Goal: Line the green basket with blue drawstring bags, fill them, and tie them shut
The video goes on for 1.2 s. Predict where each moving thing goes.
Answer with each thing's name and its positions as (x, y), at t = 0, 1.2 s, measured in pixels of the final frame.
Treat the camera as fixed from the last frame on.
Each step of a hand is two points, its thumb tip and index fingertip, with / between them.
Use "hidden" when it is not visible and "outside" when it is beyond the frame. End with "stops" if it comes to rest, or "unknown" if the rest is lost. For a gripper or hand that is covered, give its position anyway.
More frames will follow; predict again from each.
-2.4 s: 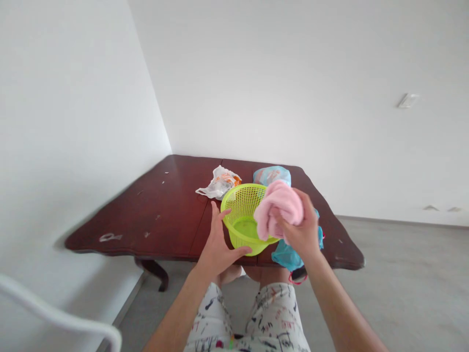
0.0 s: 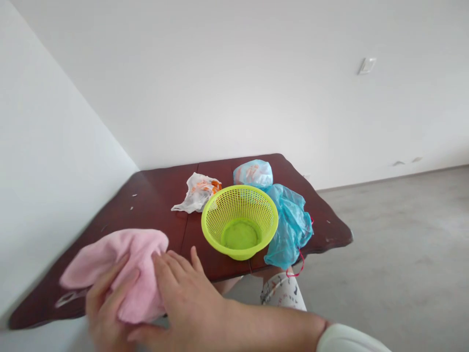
pink towel: (125, 269) (136, 265)
blue bag with red drawstring: (289, 227) (300, 242)
left hand: (148, 276)/(149, 257) (208, 291)/(219, 277)
right hand: (128, 346)/(147, 257) (310, 226)/(316, 232)

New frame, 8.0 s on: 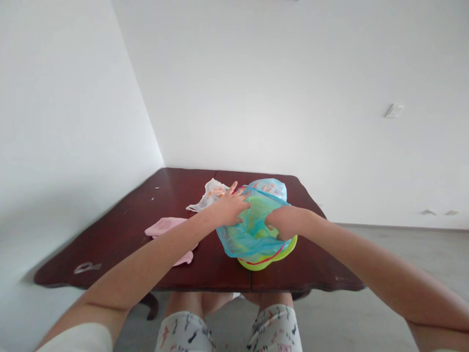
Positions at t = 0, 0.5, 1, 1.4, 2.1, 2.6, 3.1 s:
blue bag with red drawstring: (254, 225) (260, 224) (261, 225) (265, 227) (262, 232) stops
left hand: (240, 222)/(249, 208) (252, 217)/(254, 197) (252, 205)/(248, 202) (258, 261)/(258, 250) (259, 274)/(262, 268) (244, 266)/(255, 267) (248, 271)/(254, 255)
right hand: (281, 235)/(275, 233) (285, 220)/(286, 213) (283, 211)/(284, 212) (305, 244)/(295, 234) (299, 253)/(294, 248) (299, 260)/(293, 262) (302, 264)/(293, 253)

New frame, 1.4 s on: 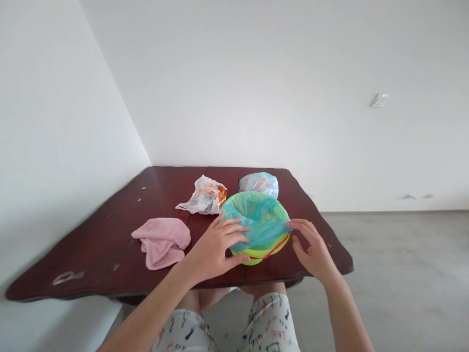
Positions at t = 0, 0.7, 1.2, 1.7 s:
left hand: (248, 257)/(248, 245) (250, 269)/(252, 263) (234, 262)/(245, 263) (237, 268)/(243, 251)
right hand: (295, 236)/(285, 226) (289, 244)/(284, 241) (289, 252)/(283, 254) (292, 256)/(283, 246)

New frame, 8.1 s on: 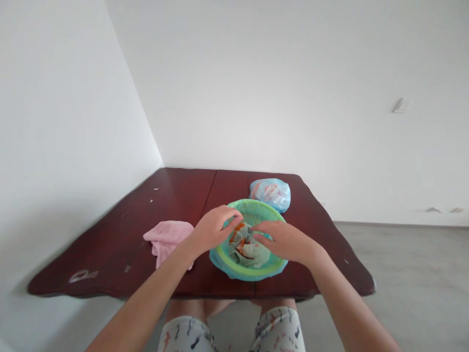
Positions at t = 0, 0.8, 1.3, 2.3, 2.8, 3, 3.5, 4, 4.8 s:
left hand: (240, 219)/(243, 223) (212, 252)/(220, 251) (220, 277)/(225, 273) (250, 289)/(259, 303) (236, 295)/(238, 293) (232, 287)/(237, 285) (229, 268)/(232, 275) (226, 268)/(231, 273) (206, 262)/(198, 251)
right hand: (255, 238)/(256, 235) (283, 257)/(279, 259) (287, 260)/(287, 266) (289, 261)/(288, 262) (287, 230)/(291, 238) (276, 217)/(283, 224) (263, 214)/(263, 214) (269, 204)/(267, 202) (277, 214)/(272, 210)

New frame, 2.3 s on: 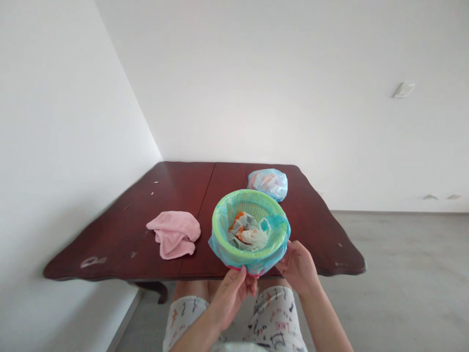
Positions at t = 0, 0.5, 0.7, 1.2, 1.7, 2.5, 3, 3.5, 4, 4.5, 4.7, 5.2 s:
blue bag with red drawstring: (250, 235) (247, 234) (246, 232) (243, 231) (242, 229) (234, 225) (237, 224) (238, 225) (241, 225) stops
green plastic basket: (250, 229) (249, 228) (248, 227) (245, 227) (243, 223) stops
left hand: (246, 267)/(255, 280) (233, 273)/(236, 272) (230, 266)/(236, 266) (226, 249)/(230, 256) (223, 248)/(228, 254) (205, 244)/(198, 235) (229, 260)/(237, 259) (221, 250)/(226, 252) (242, 259)/(248, 262) (238, 260)/(243, 262) (239, 258)/(242, 261) (235, 254)/(237, 256)
right hand: (283, 244)/(283, 244) (282, 216)/(286, 224) (272, 204)/(279, 210) (260, 202)/(260, 202) (265, 192)/(263, 190) (273, 201)/(268, 197) (285, 229)/(275, 222) (275, 241)/(274, 236) (250, 265)/(252, 262) (282, 243)/(281, 245) (286, 234)/(283, 237) (286, 215)/(281, 213)

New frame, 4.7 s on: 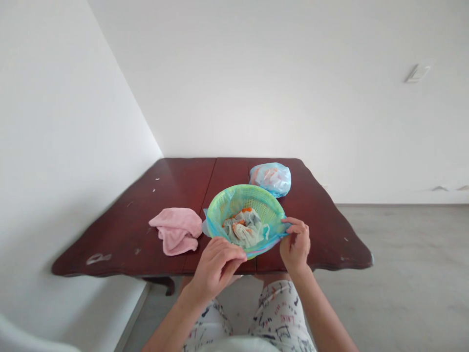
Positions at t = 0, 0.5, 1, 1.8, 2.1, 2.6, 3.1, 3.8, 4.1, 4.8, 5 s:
blue bag with red drawstring: (245, 225) (246, 225) (243, 224) (246, 216) (244, 213) (243, 210) (244, 213) (241, 211) (243, 213) (241, 210) (243, 224)
left hand: (241, 257)/(245, 260) (237, 253)/(239, 255) (222, 262)/(220, 236) (208, 244)/(215, 243) (199, 230)/(201, 229) (196, 220)/(202, 216) (188, 195)/(192, 193) (183, 176)/(197, 190) (193, 165)/(208, 161) (263, 225)/(267, 226) (255, 214)/(261, 228)
right hand: (290, 231)/(287, 234) (290, 211)/(285, 209) (276, 186)/(272, 192) (268, 175)/(271, 169) (264, 174)/(266, 172) (264, 175)/(270, 180) unknown

